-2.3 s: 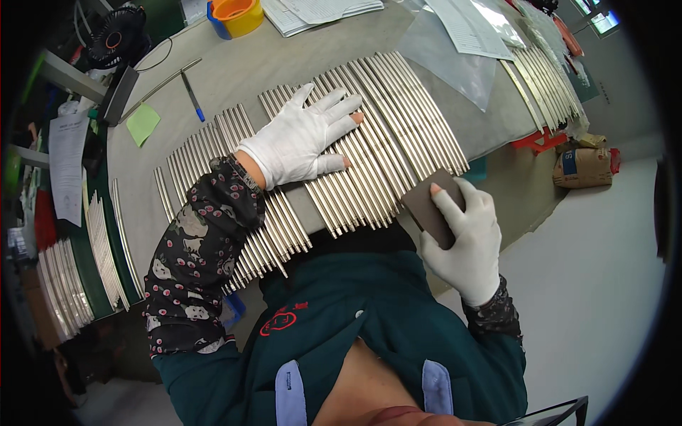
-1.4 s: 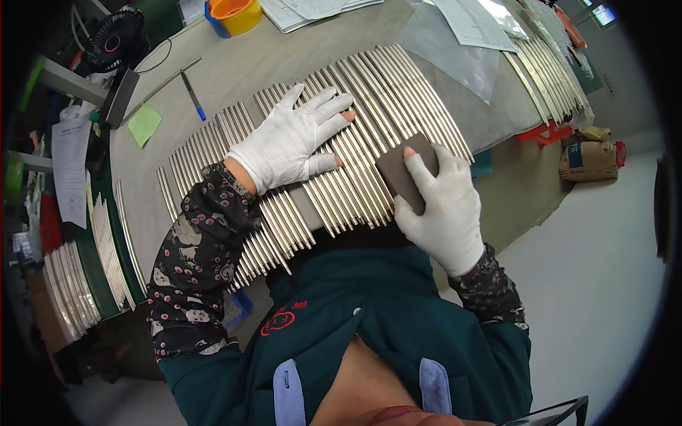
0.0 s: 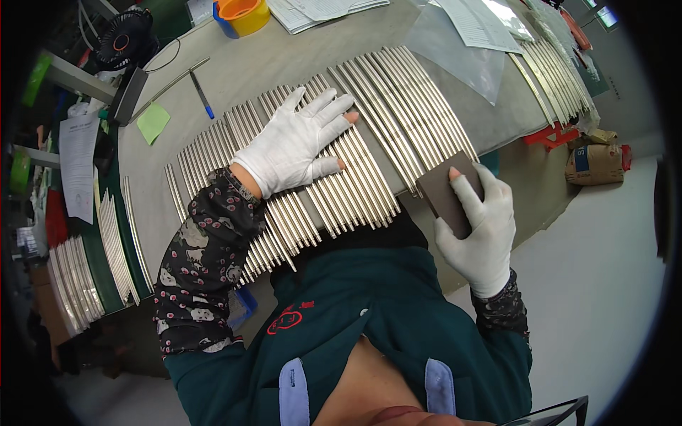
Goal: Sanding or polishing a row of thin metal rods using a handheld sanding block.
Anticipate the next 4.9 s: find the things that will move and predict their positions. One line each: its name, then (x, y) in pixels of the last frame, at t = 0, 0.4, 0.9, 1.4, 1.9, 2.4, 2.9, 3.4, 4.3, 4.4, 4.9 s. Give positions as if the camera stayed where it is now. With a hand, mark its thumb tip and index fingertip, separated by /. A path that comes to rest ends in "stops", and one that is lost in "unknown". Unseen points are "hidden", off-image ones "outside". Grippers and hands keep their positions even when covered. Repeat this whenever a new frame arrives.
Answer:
dark brown sanding block: (452, 194) (404, 170) (418, 189) (409, 189) (407, 187) (441, 223) (408, 201) (476, 206) (486, 191) stops
row of thin metal rods: (332, 168) (334, 166) (336, 166) (324, 175) (322, 176) (318, 178) (312, 183) (315, 183) (316, 173) (316, 174) (302, 182)
left hand: (347, 171)/(354, 112) (353, 169)/(355, 109) (354, 171)/(354, 109) (339, 174)/(343, 114) (339, 172)/(346, 112) (349, 190)/(356, 129) (344, 202)/(349, 136) (345, 200)/(347, 139) (365, 174)/(363, 125) (369, 176)/(362, 126) (336, 169)/(343, 114)
right hand: (441, 220)/(451, 174) (403, 204)/(408, 158) (413, 216)/(416, 168) (405, 215)/(407, 168) (409, 221)/(410, 174) (435, 254)/(441, 208) (403, 228)/(407, 181) (466, 234)/(480, 187) (474, 213)/(493, 175) (471, 212)/(490, 172) (474, 207)/(493, 168)

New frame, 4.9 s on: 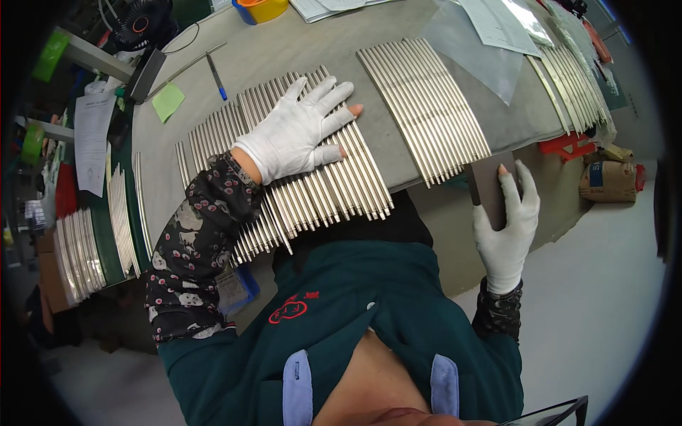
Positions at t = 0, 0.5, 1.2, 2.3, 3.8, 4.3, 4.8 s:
dark brown sanding block: (493, 189) (430, 234) (448, 210) (450, 201) (427, 185) (426, 186) (467, 201)
row of thin metal rods: (311, 168) (331, 162) (332, 162) (344, 154) (351, 157) (357, 153) (354, 149)
left hand: (346, 158)/(357, 104) (377, 141)/(385, 94) (359, 154)/(373, 106) (374, 151)/(385, 102) (377, 136)/(392, 98) (387, 129)/(400, 94) (391, 125)/(403, 81)
right hand: (483, 208)/(504, 169) (424, 264)/(434, 218) (438, 237)/(454, 190) (441, 231)/(447, 186) (420, 210)/(427, 169) (419, 211)/(425, 167) (458, 230)/(470, 182)

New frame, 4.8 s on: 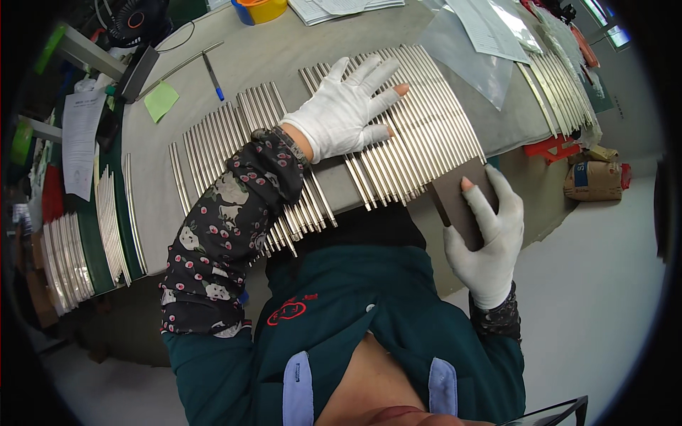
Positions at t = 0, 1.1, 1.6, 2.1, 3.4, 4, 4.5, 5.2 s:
dark brown sanding block: (464, 201) (468, 199) (449, 171) (401, 207) (369, 162) (440, 221) (421, 198) (385, 209)
row of thin metal rods: (352, 152) (319, 152) (322, 151) (315, 156) (311, 163) (320, 161) (304, 158) (308, 165)
left hand: (388, 128)/(401, 86) (317, 103)/(311, 60) (305, 103)/(305, 69) (312, 130)/(320, 89) (334, 144)/(332, 95) (323, 150)/(326, 96) (305, 145)/(310, 100) (322, 159)/(322, 104)
right hand: (455, 229)/(467, 183) (459, 220)/(472, 178) (441, 192)/(455, 151) (395, 241)/(389, 192) (372, 201)/(366, 153) (427, 252)/(426, 205) (417, 229)/(415, 183) (379, 233)/(373, 188)

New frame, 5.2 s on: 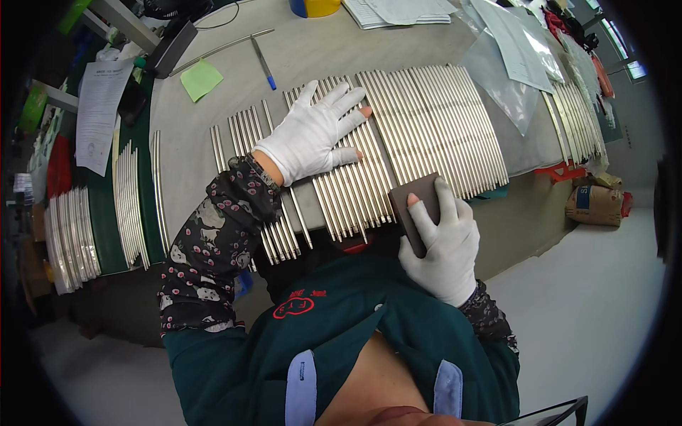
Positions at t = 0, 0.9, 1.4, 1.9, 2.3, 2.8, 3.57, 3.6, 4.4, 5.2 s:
dark brown sanding block: (418, 213) (408, 188) (417, 217) (409, 214) (466, 204) (437, 217) (475, 216) (474, 216) (421, 227) (424, 240)
row of thin metal rods: (346, 163) (343, 165) (334, 173) (335, 175) (352, 163) (356, 164) (361, 165) (361, 165) (354, 165) (354, 165)
left hand: (361, 160)/(365, 106) (361, 161)/(364, 105) (347, 170)/(354, 118) (350, 170)/(357, 119) (381, 172)/(391, 116) unknown
right hand: (409, 235)/(410, 193) (405, 216)/(405, 174) (413, 248)/(412, 204) (406, 241)/(406, 198) (454, 230)/(469, 185) (429, 247)/(436, 203) (463, 238)/(479, 196) (463, 238)/(478, 196) (413, 257)/(417, 214) (420, 263)/(421, 223)

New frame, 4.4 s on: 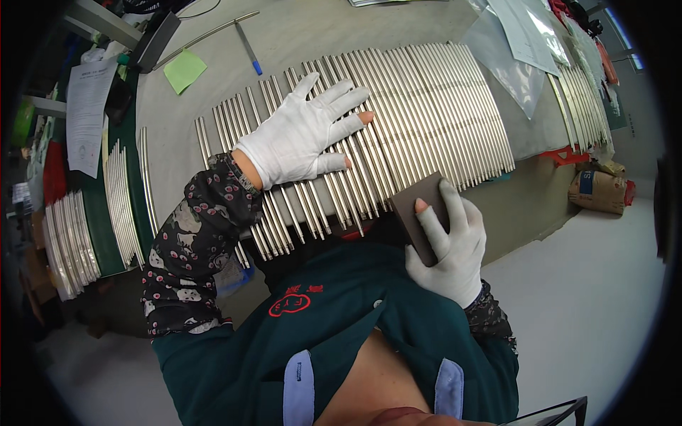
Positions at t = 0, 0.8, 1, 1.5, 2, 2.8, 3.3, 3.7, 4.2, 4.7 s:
dark brown sanding block: (422, 217) (426, 231) (431, 219) (401, 187) (418, 217) (383, 163) (380, 171) (389, 187) (384, 182) (379, 177)
row of thin metal rods: (350, 151) (350, 151) (350, 151) (343, 152) (343, 153) (340, 152) (334, 156) stops
right hand: (414, 248)/(418, 204) (422, 254)/(422, 213) (424, 250)/(429, 209) (397, 220)/(399, 174) (414, 248)/(413, 203) (383, 200)/(385, 156) (382, 207)/(382, 163) (383, 212)/(381, 168) (385, 215)/(381, 170) (380, 210)/(377, 165)

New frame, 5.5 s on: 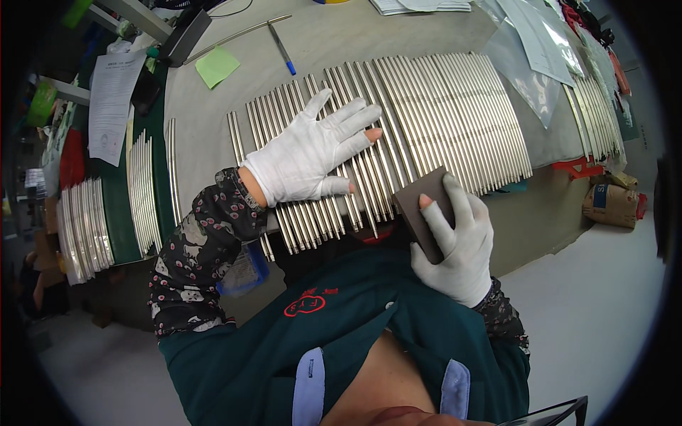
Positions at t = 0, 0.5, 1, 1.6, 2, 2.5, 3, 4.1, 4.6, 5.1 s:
dark brown sanding block: (424, 212) (411, 208) (425, 221) (396, 182) (417, 216) (401, 207) (412, 222) (475, 200) (458, 212) (416, 186)
row of thin metal rods: (358, 163) (355, 163) (352, 164) (348, 164) (349, 163) (348, 163) (347, 163) (367, 158) (377, 151) (386, 145)
left hand: (359, 196)/(384, 132) (357, 187)/(373, 125) (350, 186)/(369, 128) (344, 188)/(360, 128) (344, 187)/(360, 121) (349, 185)/(361, 124) (343, 187)/(357, 126) (356, 178)/(374, 118) unknown
right hand: (423, 244)/(425, 199) (409, 229)/(407, 187) (425, 252)/(421, 214) (399, 222)/(393, 177) (420, 247)/(416, 203) (399, 230)/(394, 186) (414, 254)/(406, 214) (468, 225)/(479, 182) (450, 239)/(462, 195) (411, 213)/(415, 171)

